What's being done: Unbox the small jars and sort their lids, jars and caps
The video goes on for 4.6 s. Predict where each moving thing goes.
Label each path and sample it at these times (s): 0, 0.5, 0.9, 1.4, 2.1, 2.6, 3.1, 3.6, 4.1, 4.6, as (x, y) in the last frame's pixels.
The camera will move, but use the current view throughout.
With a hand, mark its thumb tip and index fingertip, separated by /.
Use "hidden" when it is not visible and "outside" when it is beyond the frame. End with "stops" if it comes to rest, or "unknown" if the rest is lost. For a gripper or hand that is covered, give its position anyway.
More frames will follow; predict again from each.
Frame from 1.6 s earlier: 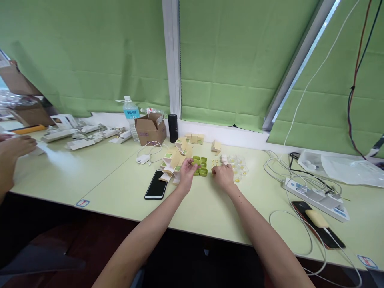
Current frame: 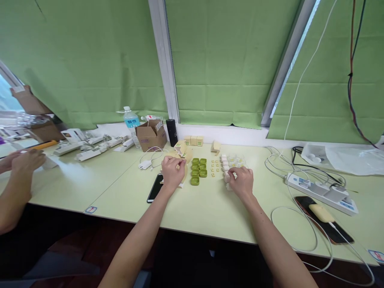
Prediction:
small tan paper box: (200, 141) (200, 141) (200, 141) (200, 141) (201, 140) (202, 139) (210, 183) (215, 193) (211, 173) (210, 175)
left hand: (185, 161)/(185, 165) (185, 147)/(187, 144) (194, 145)/(194, 140) (197, 144)/(197, 138) (199, 144)/(202, 139) (200, 145)/(202, 136) (216, 183)/(209, 171) (214, 203)/(214, 184) (209, 178)/(211, 166) (206, 181)/(210, 169)
right hand: (231, 172)/(229, 174) (211, 208)/(212, 209) (211, 216)/(211, 217) (213, 220)/(209, 219) (210, 218)/(208, 216) (210, 215)/(209, 217) (230, 190)/(227, 186) (226, 164)/(223, 162) (221, 171)/(222, 164) (215, 177)/(217, 166)

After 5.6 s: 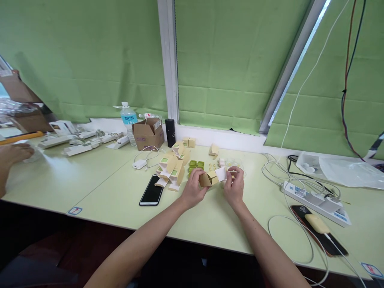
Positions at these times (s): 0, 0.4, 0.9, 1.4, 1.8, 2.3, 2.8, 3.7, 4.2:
small tan paper box: (209, 178) (208, 177) (211, 178) (211, 178) (210, 179) (211, 181) (197, 166) (201, 169) (205, 169)
green square lid: hidden hidden hidden (209, 178) (209, 179) (214, 180) (219, 181) (209, 191) (211, 192)
clear square jar: hidden hidden hidden hidden hidden hidden (216, 185) (209, 196) (211, 196)
left hand: (209, 185)/(206, 174) (209, 184)/(205, 172) (209, 186)/(211, 177) (205, 184)/(210, 169) (204, 184)/(208, 168) (206, 186)/(215, 174) (196, 173)/(192, 158) (201, 177)/(196, 160) (207, 182)/(196, 163)
right hand: (229, 173)/(229, 169) (225, 181)/(216, 175) (223, 182)/(218, 179) (217, 182)/(219, 187) (218, 182)/(218, 176) (217, 180)/(215, 183) (223, 176)/(225, 179) (213, 188)/(211, 186) (205, 174)/(209, 166)

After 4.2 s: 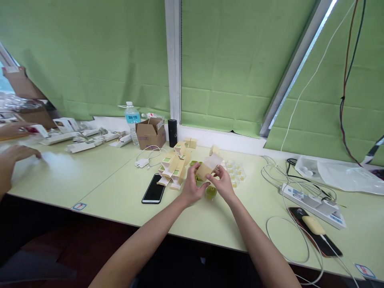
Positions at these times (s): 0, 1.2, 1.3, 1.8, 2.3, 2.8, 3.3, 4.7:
small tan paper box: (206, 169) (219, 169) (219, 170) (218, 171) (219, 171) (221, 171) (221, 170) (217, 169)
left hand: (208, 182)/(198, 163) (208, 177)/(210, 169) (208, 177)/(210, 170) (209, 179)/(207, 172) (207, 179)/(205, 179) (209, 182)/(214, 176) (208, 176)/(210, 176) (210, 182)/(218, 182)
right hand: (207, 174)/(210, 167) (222, 171)/(218, 166) (222, 171)/(218, 167) (222, 172)/(217, 168) (222, 171)/(216, 168) (228, 169)/(220, 167) (227, 169)/(220, 167) (222, 169)/(218, 170)

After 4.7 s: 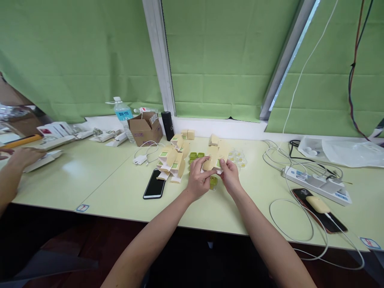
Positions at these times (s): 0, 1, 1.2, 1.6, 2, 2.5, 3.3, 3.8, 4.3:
small tan paper box: (216, 158) (211, 156) (212, 157) (212, 161) (210, 161) (211, 161) (218, 143) (211, 135) (205, 140)
left hand: (209, 173)/(218, 172) (206, 163)/(202, 158) (207, 163)/(203, 157) (207, 162)/(210, 162) (206, 162)/(209, 163) (205, 161)/(208, 163) (202, 158)/(200, 157) (205, 162)/(204, 164) (205, 164)/(204, 164)
right hand: (220, 158)/(217, 159) (212, 164)/(215, 158) (212, 164)/(214, 160) (213, 164)/(212, 164) (214, 163)/(212, 165) (213, 164)/(213, 162) (223, 154)/(226, 156) (218, 143)/(216, 141) (207, 144)/(208, 143)

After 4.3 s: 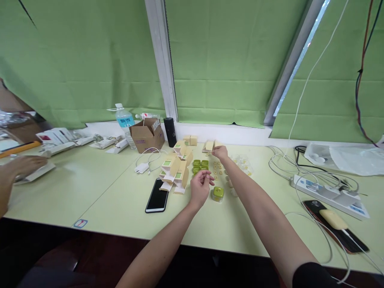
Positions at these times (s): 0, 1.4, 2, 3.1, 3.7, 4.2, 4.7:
green square lid: (218, 191) (219, 190) (223, 182) (201, 165) (207, 168) (208, 175) (212, 175)
clear square jar: (218, 197) (219, 196) (221, 196) (253, 183) stops
left hand: (211, 175)/(210, 175) (222, 202)/(219, 195) (225, 188)/(224, 174) (205, 168)/(200, 161) (211, 171)/(206, 172) (213, 174)/(210, 173) (217, 180)/(217, 171)
right hand: (211, 151)/(212, 150) (222, 187)/(221, 190) (228, 177)/(229, 180) (262, 184)/(255, 185) (213, 181)/(208, 174) (219, 183)/(214, 177) (220, 182)/(216, 174)

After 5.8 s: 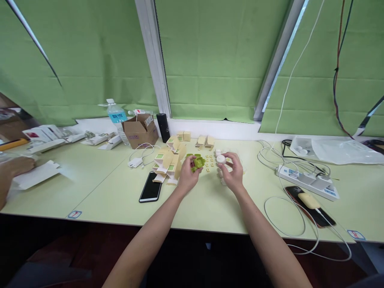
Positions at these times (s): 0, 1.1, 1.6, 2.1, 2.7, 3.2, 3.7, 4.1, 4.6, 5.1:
green square lid: (198, 162) (199, 163) (204, 164) (209, 169) (210, 167) (211, 167) (209, 169) stops
small white round cup: (221, 159) (216, 182) (215, 183) (215, 183) (215, 183) (215, 183) hidden hidden hidden hidden
left hand: (201, 168)/(197, 158) (201, 167)/(198, 158) (205, 169)/(202, 159) (209, 174)/(209, 165) (211, 173)/(209, 163) (204, 166)/(204, 174) (204, 166)/(202, 175) (204, 167)/(204, 175) (204, 166)/(209, 165) (206, 167)/(212, 166)
right hand: (219, 163)/(221, 157) (218, 186)/(214, 180) (221, 165)/(217, 165) (214, 169)/(209, 170) (211, 172)/(211, 163) (210, 172)/(210, 162) (208, 174)/(207, 162) (207, 174)/(206, 163) (207, 173)/(209, 164) (213, 169)/(208, 170)

